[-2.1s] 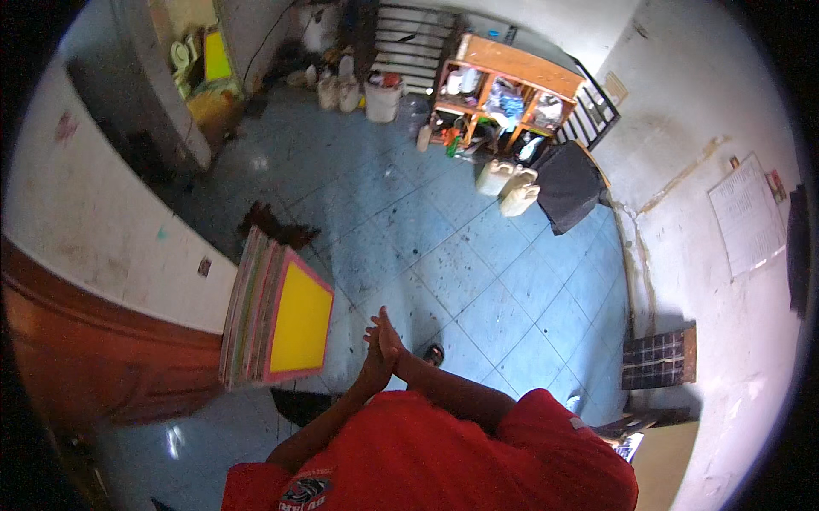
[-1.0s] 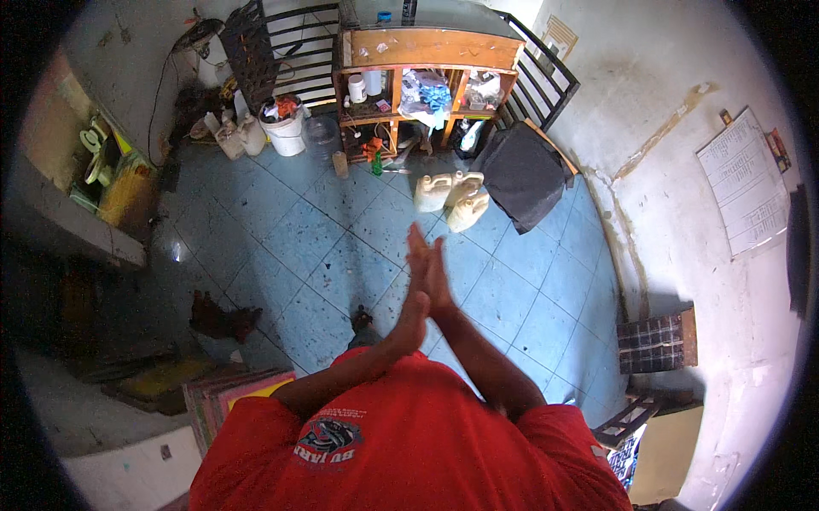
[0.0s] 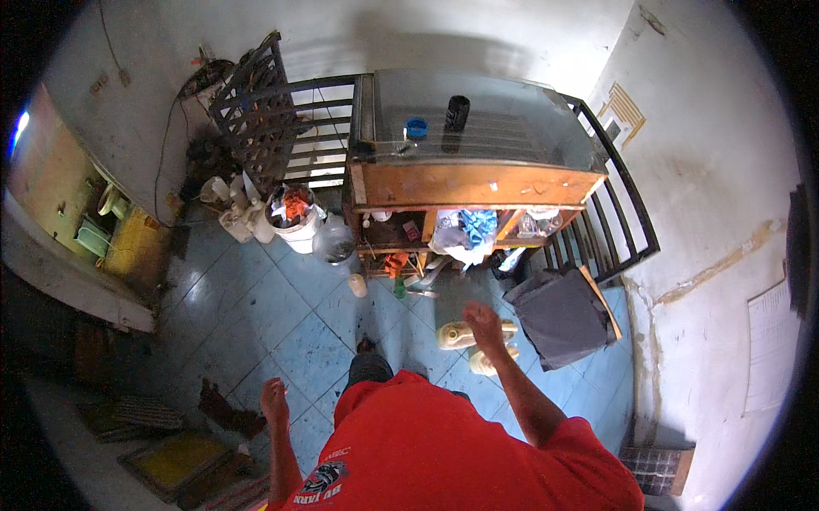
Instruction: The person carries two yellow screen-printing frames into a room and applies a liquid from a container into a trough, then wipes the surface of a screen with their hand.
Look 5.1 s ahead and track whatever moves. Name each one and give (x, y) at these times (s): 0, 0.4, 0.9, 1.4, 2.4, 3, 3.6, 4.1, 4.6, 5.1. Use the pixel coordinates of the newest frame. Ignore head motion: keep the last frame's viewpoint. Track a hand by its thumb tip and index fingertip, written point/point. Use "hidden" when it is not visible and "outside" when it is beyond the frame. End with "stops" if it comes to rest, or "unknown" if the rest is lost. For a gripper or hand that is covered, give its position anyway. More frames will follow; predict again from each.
black plastic jar with label: (457, 115) (457, 115) (457, 115) (460, 121) (533, 135) (534, 147) (534, 152) (527, 167) (520, 161) (505, 151)
long metal trough (scoop coater): (365, 115) (365, 115) (365, 115) (358, 116) (452, 106) (467, 128) (475, 132) (471, 129) (461, 124) (452, 127)
left hand: (280, 381)/(280, 378) (302, 210)/(296, 198) (378, 128)/(351, 108) (365, 138)/(344, 114) (440, 101)/(457, 113) (464, 136)/(456, 138) (470, 148)/(464, 139) (465, 142)/(457, 133) (454, 136)/(446, 129) (445, 142)/(440, 138)
right hand: (465, 315)/(468, 307) (471, 182)/(477, 175) (457, 140)/(481, 127) (448, 128)/(464, 117) (523, 143)/(541, 129) (521, 155)/(540, 142) (519, 158)/(536, 150) (510, 176)/(530, 165) (505, 170)/(525, 160) (490, 160)/(508, 148)

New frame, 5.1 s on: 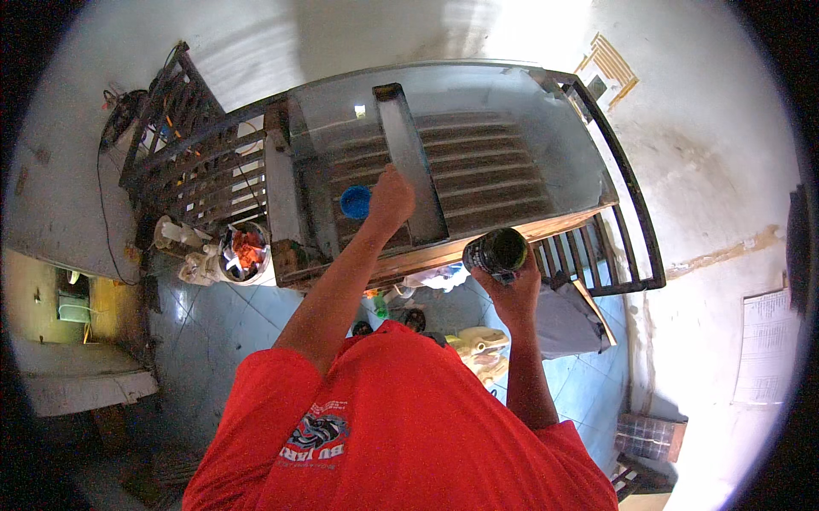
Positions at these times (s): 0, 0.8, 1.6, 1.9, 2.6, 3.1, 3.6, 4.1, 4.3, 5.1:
black plastic jar with label: (496, 253) (411, 199) (388, 183) (394, 184) (394, 191) (394, 192) (386, 170) (379, 138) (373, 131) (365, 96)
left hand: (405, 190)/(397, 184) (400, 231)/(403, 179) (369, 198)/(385, 160) (372, 197)/(392, 162) (368, 201)/(393, 169) (368, 199)/(394, 169) (362, 178)/(386, 148) (355, 150)/(377, 118) (350, 140)/(372, 110) (344, 106)/(363, 77)
right hand: (473, 270)/(500, 239) (392, 227)/(420, 182) (461, 304)/(476, 285) (470, 305)/(482, 287) (478, 307)/(486, 294) (480, 309)/(487, 296) (481, 310)/(489, 299) (485, 312)/(492, 300) stops

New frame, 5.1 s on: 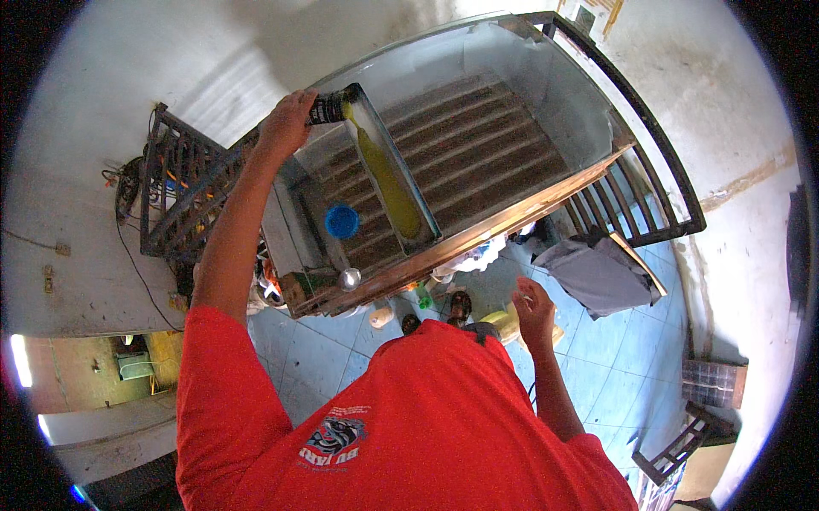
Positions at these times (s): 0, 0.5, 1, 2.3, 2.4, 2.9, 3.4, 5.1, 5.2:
black plastic jar with label: (324, 109) (319, 92) (317, 92) (347, 146) (350, 152) (370, 172) (371, 170) (342, 98) (342, 96)
left hand: (307, 126)/(313, 91) (300, 104)/(307, 76) (297, 105)/(307, 74) (317, 147)/(337, 119) (320, 151)/(340, 124) (338, 169)/(362, 144) (339, 165)/(365, 142) (323, 87)/(345, 71) (322, 85)/(344, 68)

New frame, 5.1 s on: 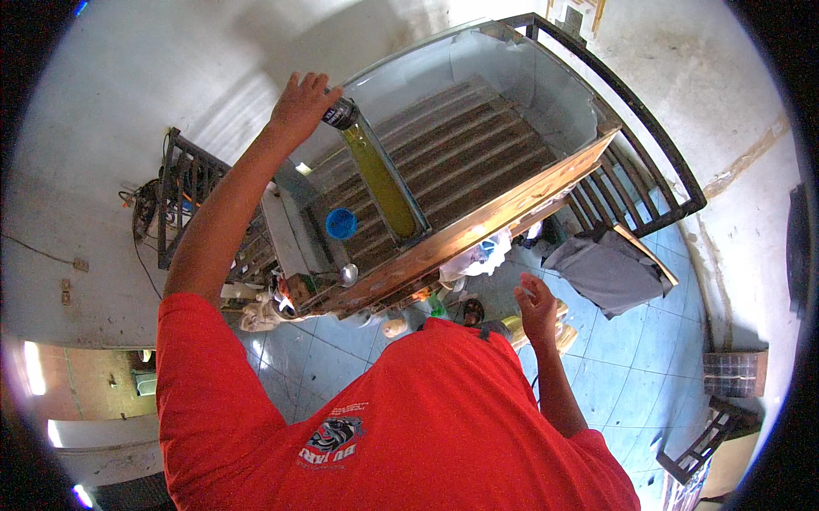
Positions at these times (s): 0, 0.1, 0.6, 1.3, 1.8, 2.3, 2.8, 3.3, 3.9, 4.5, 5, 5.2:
black plastic jar with label: (335, 111) (335, 109) (336, 108) (338, 110) (351, 123) (365, 156) (372, 173) (371, 163) (361, 145) (341, 117) (332, 104) (332, 102)
left hand: (317, 102)/(336, 87) (316, 100)/(335, 85) (319, 97)/(337, 82) (319, 100)/(339, 84) (336, 112)/(354, 98) (355, 146)/(368, 134) (358, 158)/(372, 146) (355, 148)/(368, 135) (347, 130)/(360, 116) (328, 105)/(343, 90) (319, 92)/(334, 77) (319, 89)/(334, 73)

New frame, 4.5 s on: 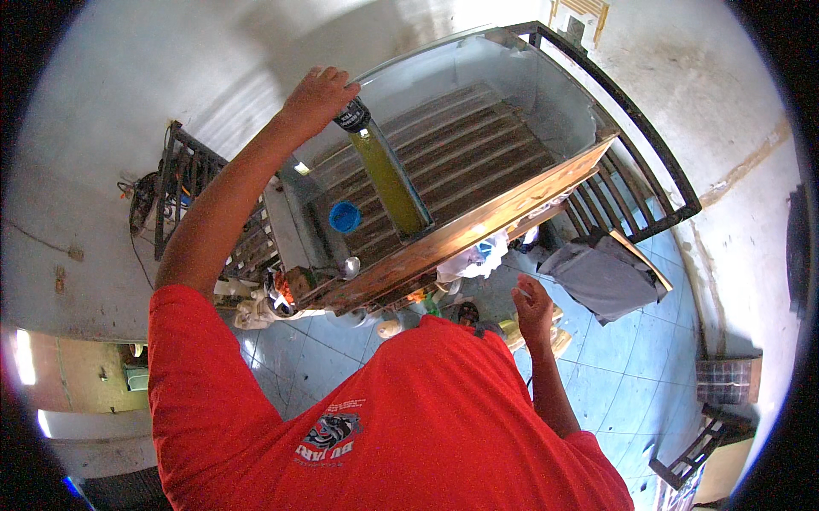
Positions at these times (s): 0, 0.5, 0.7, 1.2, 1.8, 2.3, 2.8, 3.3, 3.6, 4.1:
black plastic jar with label: (349, 112) (341, 100) (341, 98) (342, 97) (343, 98) (341, 93) (344, 97) (353, 112) (365, 128) (370, 139)
left hand: (337, 100)/(353, 86) (329, 88)/(345, 73) (329, 85)/(344, 70) (329, 83)/(343, 70) (326, 85)/(343, 72) (328, 82)/(342, 66) (329, 86)/(344, 71) (338, 100)/(355, 86) (353, 115)/(367, 102) (359, 124)/(373, 113)

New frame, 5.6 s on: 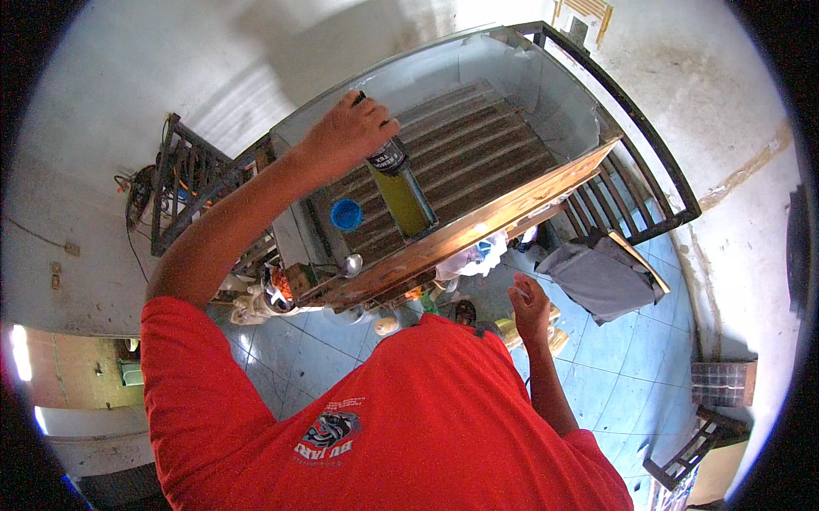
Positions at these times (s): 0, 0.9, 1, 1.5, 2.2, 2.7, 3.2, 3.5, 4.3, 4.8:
black plastic jar with label: (384, 152) (386, 159) (376, 144) (344, 99) (336, 85) (347, 93) (362, 117) (370, 129) (367, 136) (365, 137)
left hand: (373, 137)/(390, 123) (369, 146)/(387, 128) (357, 131)/(375, 116) (325, 88)/(341, 71) (315, 78)/(333, 56) (326, 84)/(344, 65) (339, 112)/(362, 90) (352, 140)/(363, 106) (366, 130)/(354, 101) (365, 120)/(347, 99)

